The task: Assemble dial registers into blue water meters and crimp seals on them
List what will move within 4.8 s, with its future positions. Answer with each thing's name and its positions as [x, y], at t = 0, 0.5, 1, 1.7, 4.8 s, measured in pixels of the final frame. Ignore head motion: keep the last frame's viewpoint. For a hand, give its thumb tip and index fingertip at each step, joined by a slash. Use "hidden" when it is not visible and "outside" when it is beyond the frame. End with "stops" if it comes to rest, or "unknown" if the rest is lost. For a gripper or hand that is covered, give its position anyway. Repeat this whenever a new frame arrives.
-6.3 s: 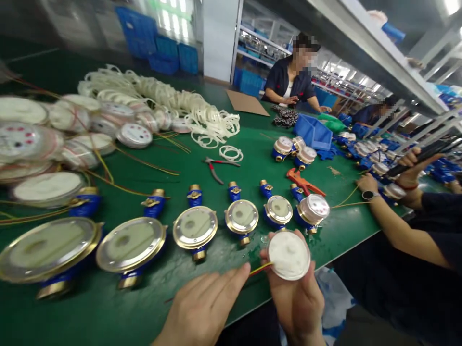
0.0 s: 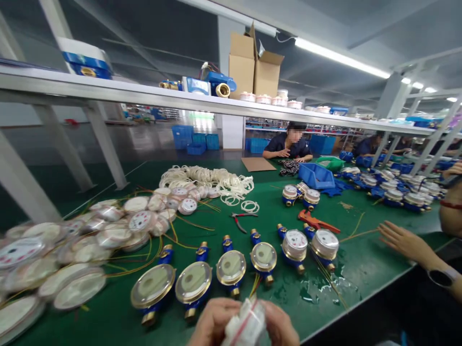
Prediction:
round dial register with wires: hidden [322, 304] [301, 289] [272, 238] [265, 248]

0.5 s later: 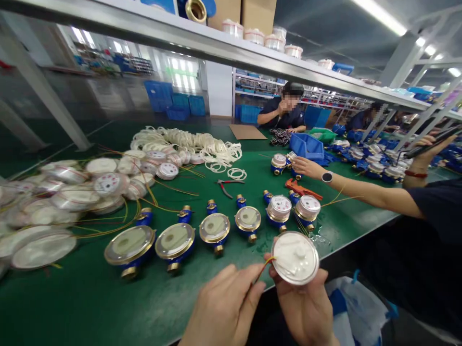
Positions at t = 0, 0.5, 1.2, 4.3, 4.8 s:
round dial register with wires: [295, 258] [277, 246] [253, 203] [245, 211] [245, 211]
round dial register with wires: [167, 170] [167, 170] [167, 170] [167, 170] [182, 169]
left hand: [259, 285]/[267, 267] [246, 257]/[250, 264] [241, 269]/[251, 253] [183, 138]/[176, 130] unknown
right hand: [321, 269]/[298, 236] [295, 239]/[269, 236] [248, 201]/[248, 187] unknown

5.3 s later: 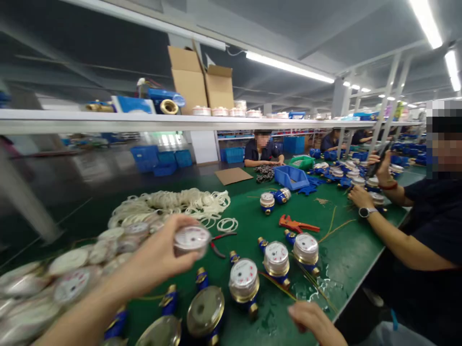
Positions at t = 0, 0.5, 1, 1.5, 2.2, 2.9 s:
round dial register with wires: [191, 240] outside [299, 324] [267, 334] [203, 300] [196, 330]
left hand: [194, 251]/[192, 225] [277, 317]/[268, 282] outside outside outside outside

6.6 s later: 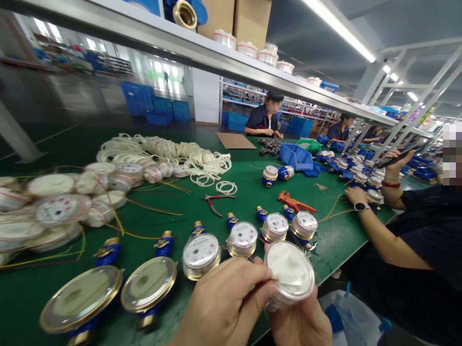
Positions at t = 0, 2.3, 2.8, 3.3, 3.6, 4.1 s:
round dial register with wires: [289, 272] [260, 217] [247, 238] [39, 327] [80, 314] outside
right hand: [313, 290]/[282, 253] [286, 220]/[267, 211] [277, 230]/[267, 217] [121, 286]/[124, 270] [132, 274]/[139, 267] [113, 321]/[112, 295]

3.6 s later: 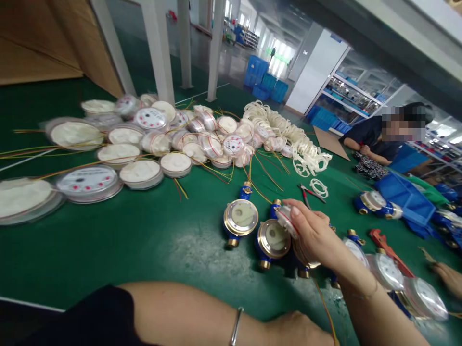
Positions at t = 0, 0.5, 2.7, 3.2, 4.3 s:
round dial register with wires: [287, 220] [275, 235] [362, 282] stops
round dial register with wires: hidden hidden [207, 141] outside [413, 333]
left hand: outside outside [187, 133]/[188, 97] [441, 345]/[417, 318] [379, 338]/[377, 303]
right hand: [294, 211]/[282, 205] [275, 233]/[270, 214] unknown

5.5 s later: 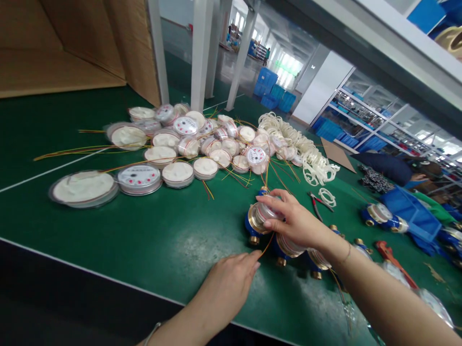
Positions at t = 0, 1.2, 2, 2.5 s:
round dial register with wires: [269, 210] [261, 213] [267, 202] [250, 202]
blue and brass water meter body: [258, 222] [258, 222] [254, 216] [243, 212]
left hand: [257, 267]/[267, 257] [257, 265]/[267, 256] [266, 219]/[258, 184] [255, 215]/[243, 183]
right hand: [266, 225]/[257, 200] [258, 227]/[253, 200] [276, 207]/[272, 176] [343, 179]/[340, 176]

